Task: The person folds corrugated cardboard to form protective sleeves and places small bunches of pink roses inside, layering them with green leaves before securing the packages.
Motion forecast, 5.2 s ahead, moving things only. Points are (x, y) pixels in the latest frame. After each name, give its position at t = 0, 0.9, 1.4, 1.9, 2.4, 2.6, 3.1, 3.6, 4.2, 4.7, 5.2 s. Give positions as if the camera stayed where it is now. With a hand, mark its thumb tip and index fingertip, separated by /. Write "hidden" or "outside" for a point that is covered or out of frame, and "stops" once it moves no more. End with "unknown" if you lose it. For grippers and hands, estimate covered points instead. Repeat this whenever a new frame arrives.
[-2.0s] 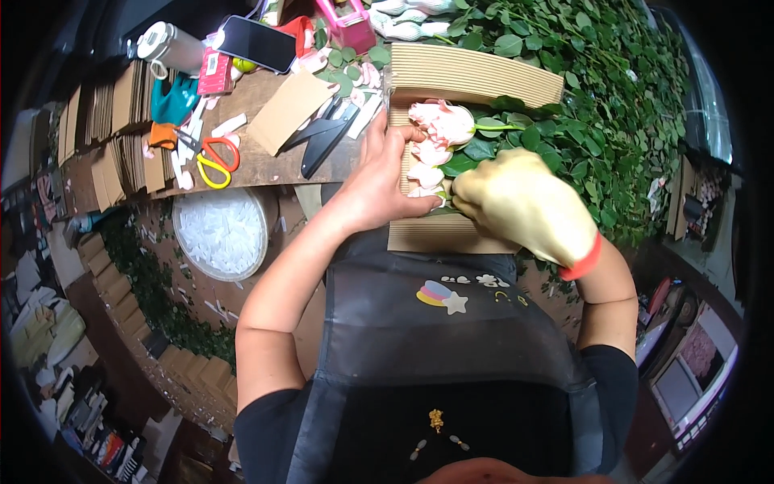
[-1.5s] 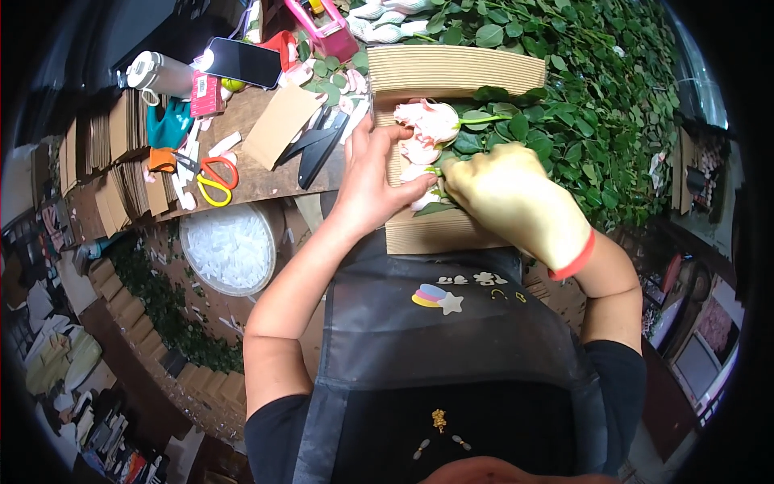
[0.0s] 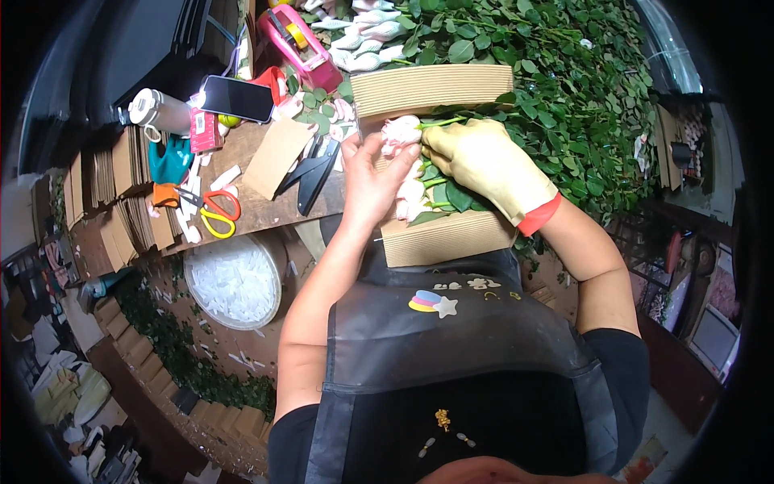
corrugated cardboard sleeve: (440, 167) (440, 167) (440, 167) (440, 167) (440, 167) (440, 167) (406, 167) (412, 133) (433, 129) (437, 164) (431, 157)
bunch of pink roses: (409, 163) (401, 171) (409, 127) (404, 188) hidden hidden hidden hidden hidden hidden hidden
small cardboard divider: (277, 157) (277, 157) (269, 174) (235, 126) (415, 167) (417, 166) (401, 168) (399, 150) (397, 127) hidden hidden
left hand: (416, 159)/(395, 137) (412, 160)/(392, 146) (410, 152)/(408, 131) (403, 152)/(391, 141) (388, 160)/(378, 145) (394, 176)/(386, 141) (401, 202)/(379, 118) (374, 146)/(366, 109) (405, 202)/(429, 177) (427, 199)/(440, 176) (349, 195)/(346, 180)
right hand: (432, 153)/(440, 147) (425, 143)/(411, 127) (269, 156)/(270, 150) (260, 115)/(251, 112) (432, 144)/(436, 155) (434, 146)/(437, 156) (496, 244)/(493, 259) (437, 181)/(444, 134) (436, 144)/(437, 127) (443, 136)/(429, 120) (462, 179)/(429, 147)

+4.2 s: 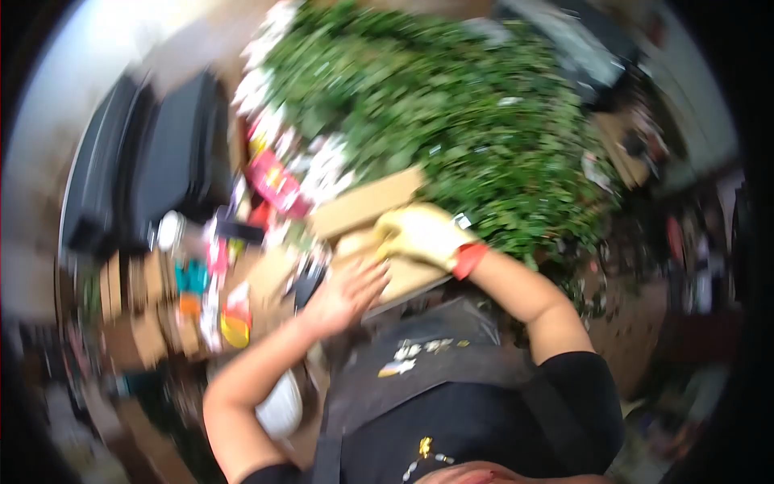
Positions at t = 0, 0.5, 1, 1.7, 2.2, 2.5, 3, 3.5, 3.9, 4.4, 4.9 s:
corrugated cardboard sleeve: (381, 240) (384, 267) (383, 262) (385, 261) (384, 257) (383, 257) (383, 256) (385, 261) (374, 267) (390, 262) (389, 269)
black stapler: (308, 278) (308, 278) (308, 278) (337, 285) (336, 288) (351, 316) (354, 308) (338, 251) (314, 277) (461, 232) (459, 278)
left hand: (376, 301)/(388, 277) (391, 294)/(395, 274) (333, 303)/(327, 291) (332, 318)/(332, 286) (331, 326)/(327, 292) (330, 326)/(326, 313) (328, 311)/(325, 307) (312, 252)/(312, 246) (303, 309)/(285, 281) (404, 295)/(392, 228) (405, 295)/(402, 247)
right hand: (384, 250)/(386, 237) (386, 243)/(373, 233) (414, 272)/(384, 254) (424, 266)/(387, 248) (424, 262)/(386, 246) (431, 256)/(386, 246) (429, 258)/(388, 244) (426, 264)/(389, 247) (397, 293)/(375, 252) (454, 263)/(457, 222) (481, 301)/(480, 262)

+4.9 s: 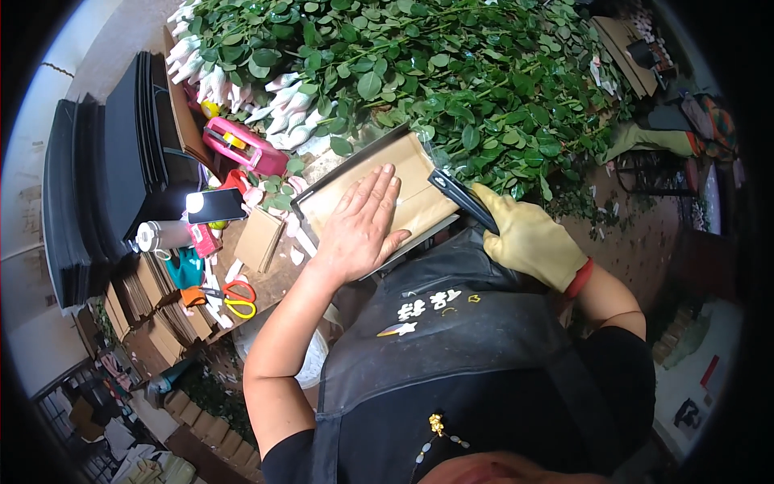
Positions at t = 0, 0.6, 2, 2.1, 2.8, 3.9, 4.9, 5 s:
black stapler: (464, 201) (469, 174) (309, 241) stops
left hand: (404, 233)/(391, 178) (405, 248)/(364, 185) (280, 177)/(281, 192) (286, 183)/(289, 200) (249, 158)/(255, 167) (237, 166)/(269, 160) (397, 116)/(392, 109) (394, 115)/(390, 94)
right hand: (494, 232)/(487, 183) (481, 215)/(481, 162) (463, 169)/(441, 150) (465, 171)/(444, 151) (373, 191)/(356, 168) (302, 225)/(304, 224) (479, 179)/(467, 194) (476, 198)/(465, 216)

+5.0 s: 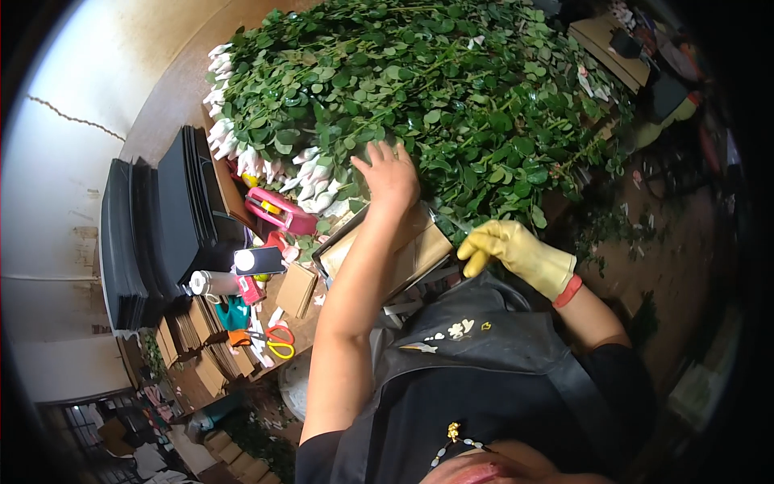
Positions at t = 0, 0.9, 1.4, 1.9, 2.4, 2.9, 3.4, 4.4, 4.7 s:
corrugated cardboard sleeve: (389, 254) (389, 254) (389, 254) (387, 237) (395, 228) (493, 231) (642, 251) (593, 274) (580, 266)
bunch of pink roses: hidden hidden hidden hidden hidden (491, 232) (656, 268) (591, 265) (576, 262)
left hand: (406, 173)/(402, 154) (327, 234)/(324, 218) (349, 315)/(349, 307) (326, 287)/(323, 276) (340, 284)/(333, 270) (414, 300)/(397, 238) (581, 279)/(606, 223) (556, 267)/(555, 234) (547, 269)/(548, 245)
right hand: (473, 237)/(466, 255) (480, 259)/(485, 252) (367, 334)/(361, 314) (357, 322)/(357, 299) (324, 327)/(351, 310) (613, 239)/(543, 222) (685, 274)/(673, 239) (618, 257)/(599, 234) (610, 249)/(585, 228)

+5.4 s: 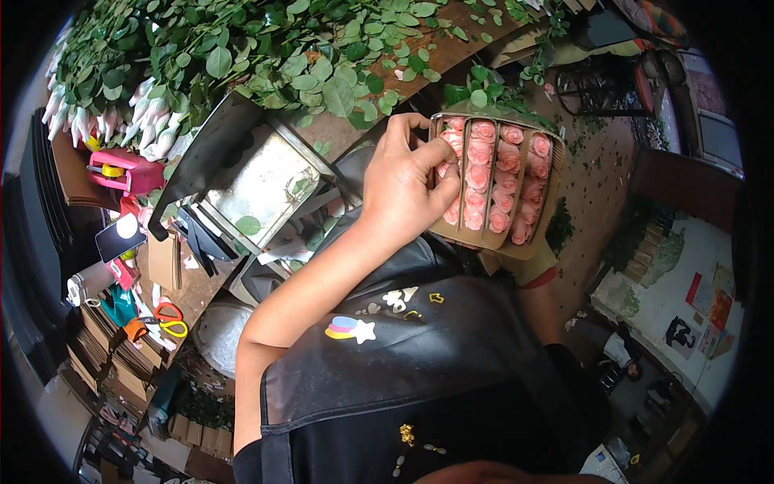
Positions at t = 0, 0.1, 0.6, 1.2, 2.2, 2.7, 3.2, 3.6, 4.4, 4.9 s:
corrugated cardboard sleeve: (496, 179) (491, 178) (491, 176) (520, 188) (520, 245) (520, 245) (520, 245) (520, 245) hidden hidden
bunch of pink roses: (493, 178) (489, 177) (495, 169) (586, 231) (516, 236) (516, 236) (516, 236) (516, 236) hidden hidden
corrugated cardboard sleeve: hidden hidden hidden (462, 80) (462, 80) (462, 80) (474, 90) (474, 162) (570, 138) hidden
left hand: (448, 174)/(442, 158) (442, 170)/(440, 158) (381, 177)/(376, 173) (318, 195)/(293, 153) (266, 181)/(249, 169) (278, 207)/(265, 198) (295, 226)/(291, 208) (434, 153)/(399, 144) (444, 110)/(444, 99) (299, 94)/(317, 93)
right hand: (523, 154)/(495, 136) (516, 150)/(488, 131) (529, 171)/(519, 163) (543, 210)/(537, 206) (481, 173)/(471, 176) (475, 129)/(483, 143) (460, 127)/(456, 128) (497, 240)/(492, 240) (567, 124)/(573, 34) unknown

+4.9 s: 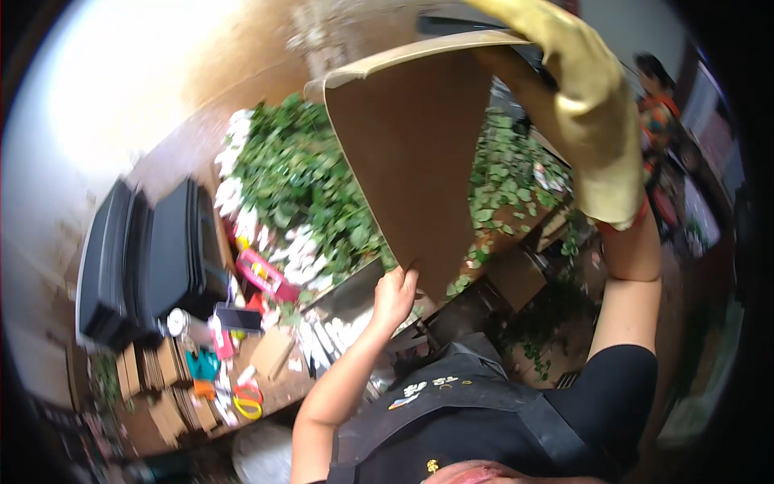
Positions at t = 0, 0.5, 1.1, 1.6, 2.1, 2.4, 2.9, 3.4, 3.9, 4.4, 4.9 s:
corrugated cardboard sleeve: (411, 157) (329, 356) (348, 321) (339, 315) (340, 320) (337, 321) (340, 321) (326, 306) (343, 297) (345, 289) (343, 297)
small cardboard divider: (271, 352) (271, 352) (271, 352) (271, 352) (260, 359) (271, 357) (352, 333) (361, 337) stops
left hand: (413, 266)/(421, 268) (356, 348)/(377, 367) (392, 342)/(368, 308) (392, 343)/(371, 314) (390, 332)/(374, 307) (389, 331)/(374, 309) (386, 336)/(377, 316) (353, 350)/(354, 337) (371, 360)/(368, 340) stops
right hand: (492, 52)/(468, 13) (368, 268)/(373, 257) (365, 303)/(343, 284) (374, 349)/(343, 325) (279, 358)/(261, 349) (282, 348)/(273, 345) (362, 332)/(367, 336) (369, 330)/(382, 337) (359, 213)/(346, 204) (406, 250)/(390, 234) (398, 188)/(392, 180)

